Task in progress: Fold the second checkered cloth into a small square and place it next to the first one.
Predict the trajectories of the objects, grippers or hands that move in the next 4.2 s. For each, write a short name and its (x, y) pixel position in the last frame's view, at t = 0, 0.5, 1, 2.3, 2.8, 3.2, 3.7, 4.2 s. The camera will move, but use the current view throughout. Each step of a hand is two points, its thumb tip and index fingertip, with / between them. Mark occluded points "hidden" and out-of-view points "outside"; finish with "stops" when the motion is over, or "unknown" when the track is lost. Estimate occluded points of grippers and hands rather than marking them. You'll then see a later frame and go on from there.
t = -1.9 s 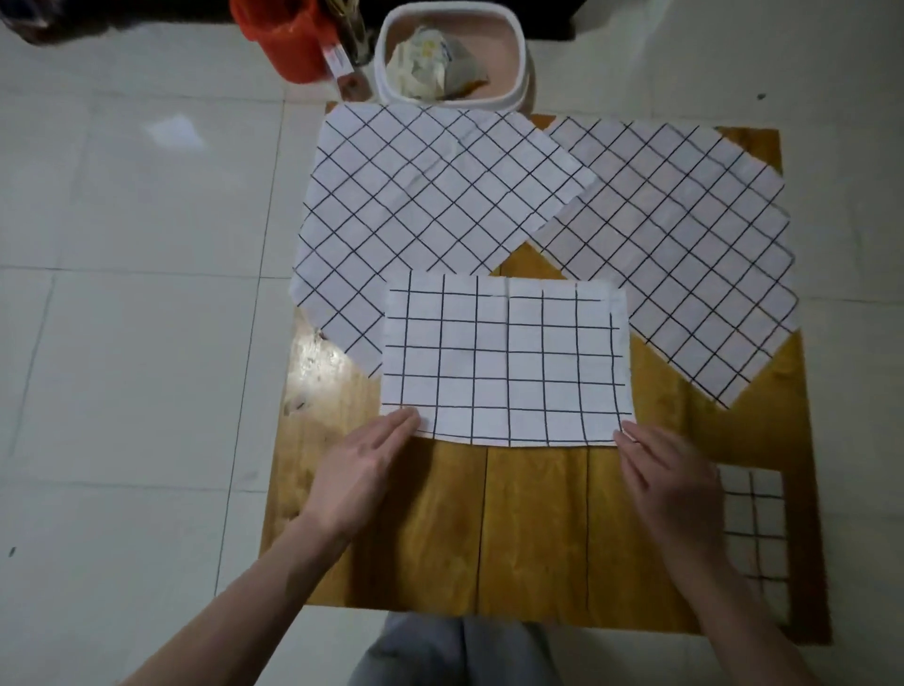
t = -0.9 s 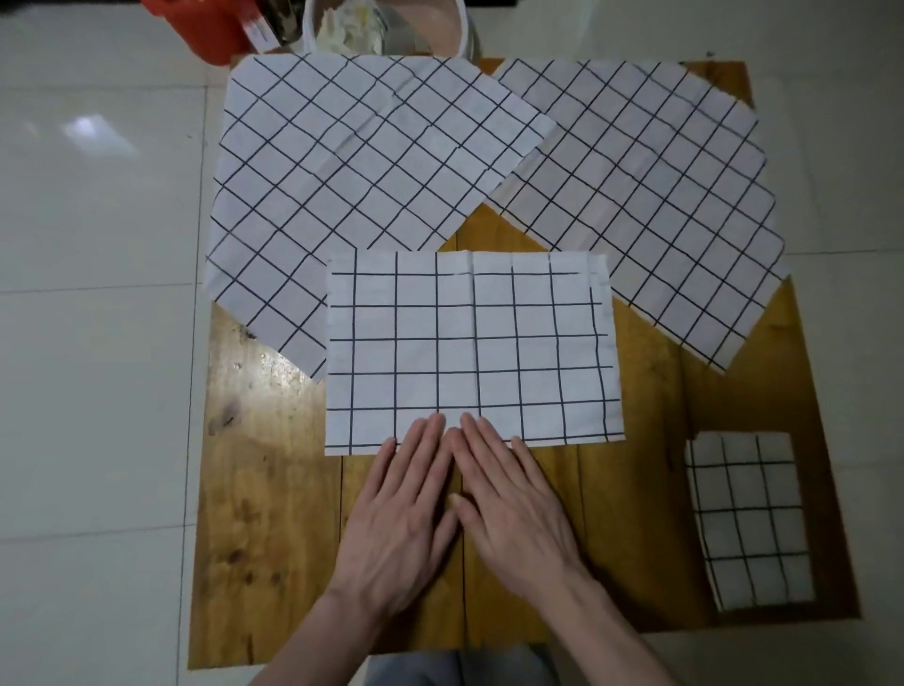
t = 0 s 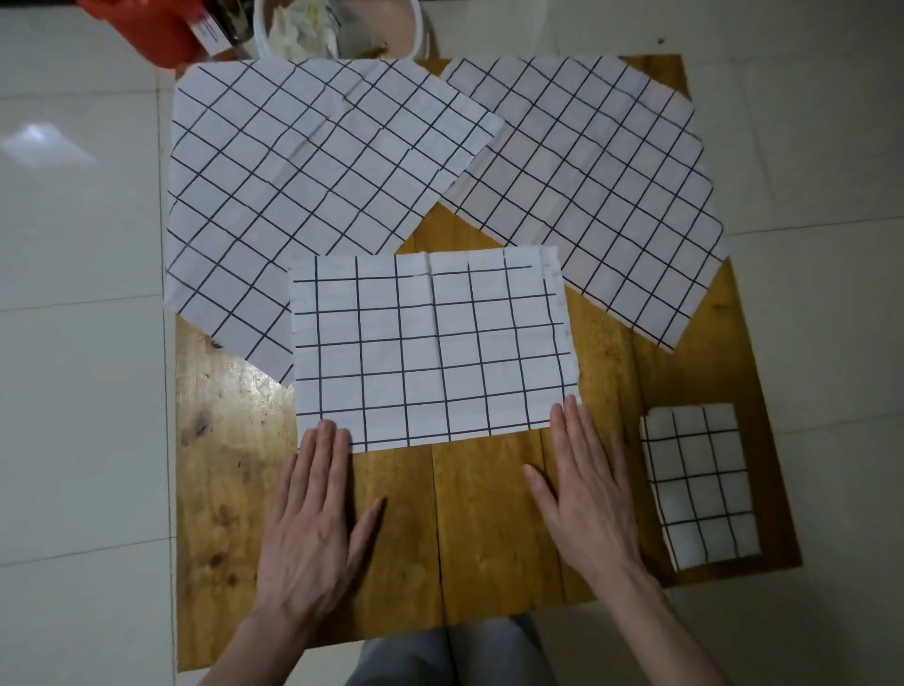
white checkered cloth: (436, 349) (437, 350) (436, 353) (459, 360) (392, 355) (389, 365) (389, 362) (429, 371)
left hand: (376, 498)/(336, 433) (400, 485)/(362, 422) (474, 475)/(449, 414) (498, 456)/(472, 399) (401, 459)/(370, 400) (359, 464)/(314, 404) (381, 484)/(370, 427) (405, 485)/(389, 435)
right hand: (530, 463)/(561, 407) (539, 443)/(556, 403) (538, 399)/(590, 380) (540, 413)/(542, 380) (403, 428)/(409, 369) (347, 427)/(349, 375) (418, 395)/(399, 355) (479, 408)/(473, 367)

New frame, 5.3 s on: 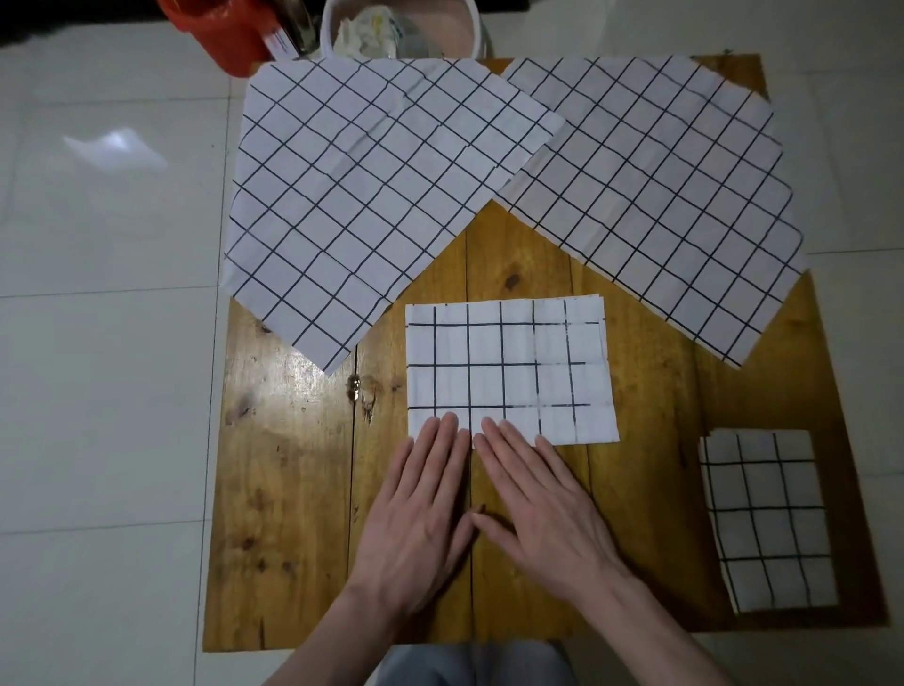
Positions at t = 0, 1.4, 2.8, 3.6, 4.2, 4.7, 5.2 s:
white checkered cloth: (510, 371) (501, 371) (541, 381) (481, 377) (477, 379) (482, 388) (472, 378)
left hand: (472, 503)/(455, 431) (500, 511)/(462, 425) (539, 486)/(521, 419) (467, 465)/(431, 402) (445, 474)/(435, 414) (442, 465)/(432, 400) (439, 480)/(427, 417)
right hand: (472, 506)/(485, 434) (578, 452)/(593, 414) (587, 420)/(579, 406) (472, 449)/(465, 403) (479, 424)/(469, 386) (486, 447)/(488, 404) (468, 475)/(477, 414)

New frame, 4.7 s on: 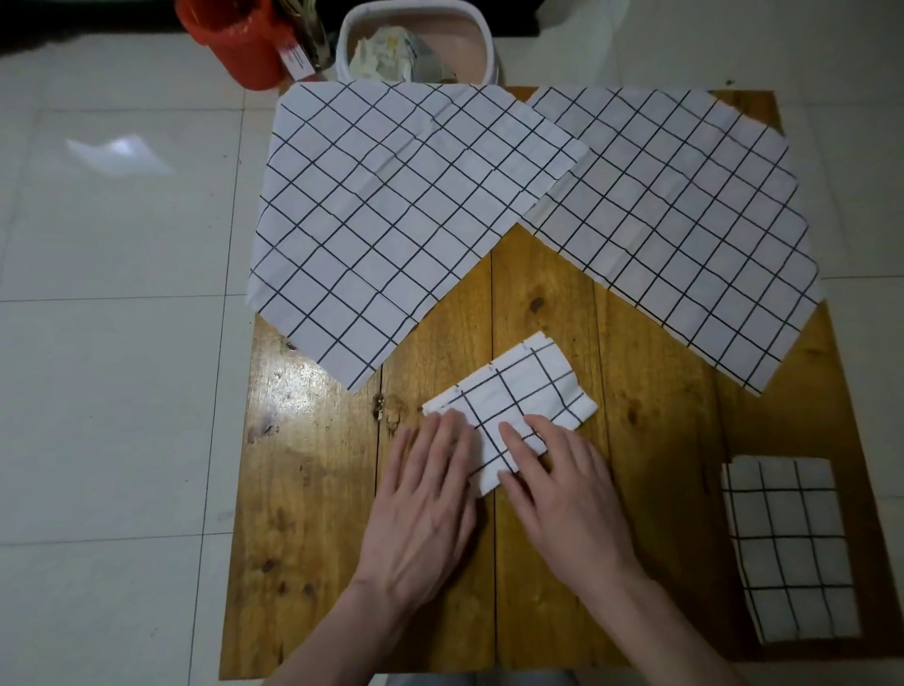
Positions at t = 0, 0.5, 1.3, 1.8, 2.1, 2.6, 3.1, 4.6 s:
white checkered cloth: (508, 410) (498, 400) (500, 402) (498, 404) (499, 404) (497, 404) (507, 423) (690, 528)
left hand: (468, 487)/(459, 422) (464, 502)/(453, 438) (464, 517)/(465, 454) (452, 515)/(442, 450) (450, 511)/(436, 449) (476, 477)/(452, 420) (485, 439)/(470, 407) (633, 510)/(628, 503)
right hand: (512, 470)/(513, 426) (495, 498)/(503, 436) (475, 508)/(484, 447) (534, 502)/(557, 438) (532, 499)/(557, 438) (528, 441)/(530, 398) (514, 401)/(530, 376) (725, 517)/(732, 520)

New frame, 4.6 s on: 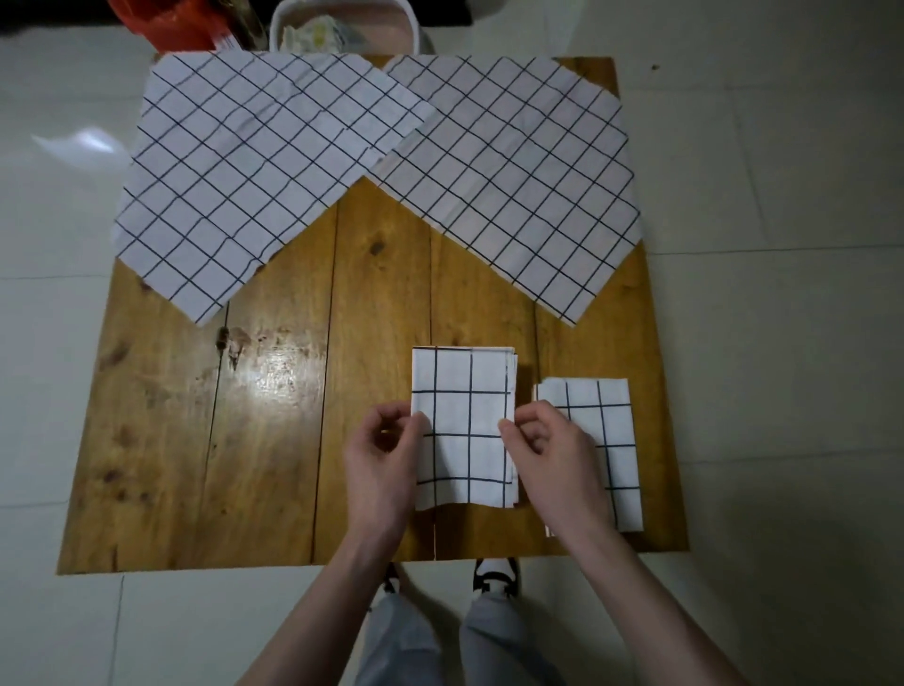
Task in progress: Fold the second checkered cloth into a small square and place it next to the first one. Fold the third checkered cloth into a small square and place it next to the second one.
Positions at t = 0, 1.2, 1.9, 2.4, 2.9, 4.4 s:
white checkered cloth: (465, 426) (472, 460) stops
left hand: (418, 412)/(417, 407) (417, 451)/(406, 422) unknown
right hand: (504, 420)/(507, 421) (508, 454)/(517, 428) unknown

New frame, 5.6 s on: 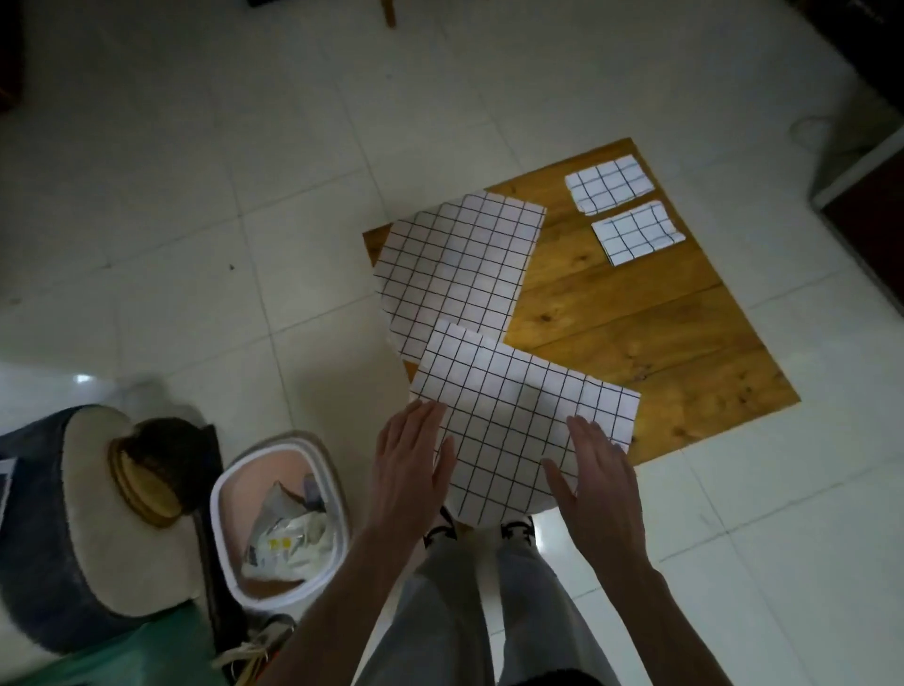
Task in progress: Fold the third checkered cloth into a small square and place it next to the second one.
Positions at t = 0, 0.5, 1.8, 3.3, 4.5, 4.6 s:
white checkered cloth: (511, 420) (512, 425) (510, 442) (521, 387) (534, 390) (534, 390)
left hand: (448, 436)/(439, 409) (467, 428)/(473, 408) (468, 423)/(467, 423) (421, 406)/(436, 397) (473, 443)/(478, 409) (459, 436)/(462, 403)
right hand: (545, 461)/(569, 429) (539, 458)/(551, 433) (554, 463)/(556, 457) (600, 452)/(600, 431) (502, 451)/(518, 418) (503, 452)/(519, 418)

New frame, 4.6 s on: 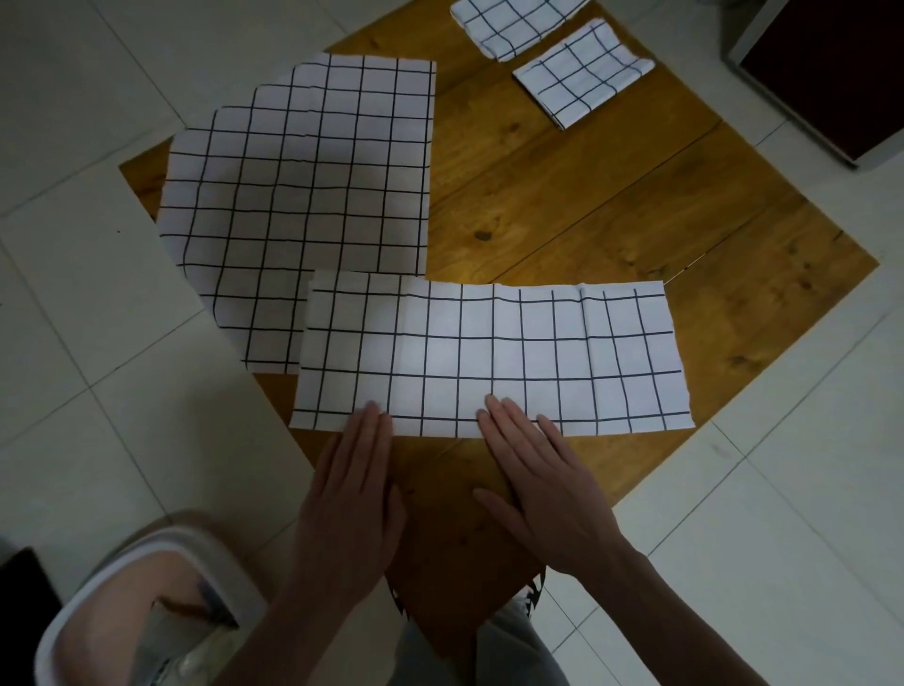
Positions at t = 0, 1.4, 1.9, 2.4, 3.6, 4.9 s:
white checkered cloth: (493, 358) (494, 361) (497, 360) (533, 369) (469, 361) (455, 358)
left hand: (392, 481)/(381, 420) (376, 481)/(354, 422) (530, 487)/(526, 422) (573, 489)/(559, 435) (405, 434)/(380, 388) (396, 466)/(387, 418)
right hand: (477, 484)/(488, 413) (641, 446)/(658, 394) (658, 418)/(693, 391) (726, 415)/(724, 446) (447, 406)/(448, 382) (512, 395)/(501, 357)

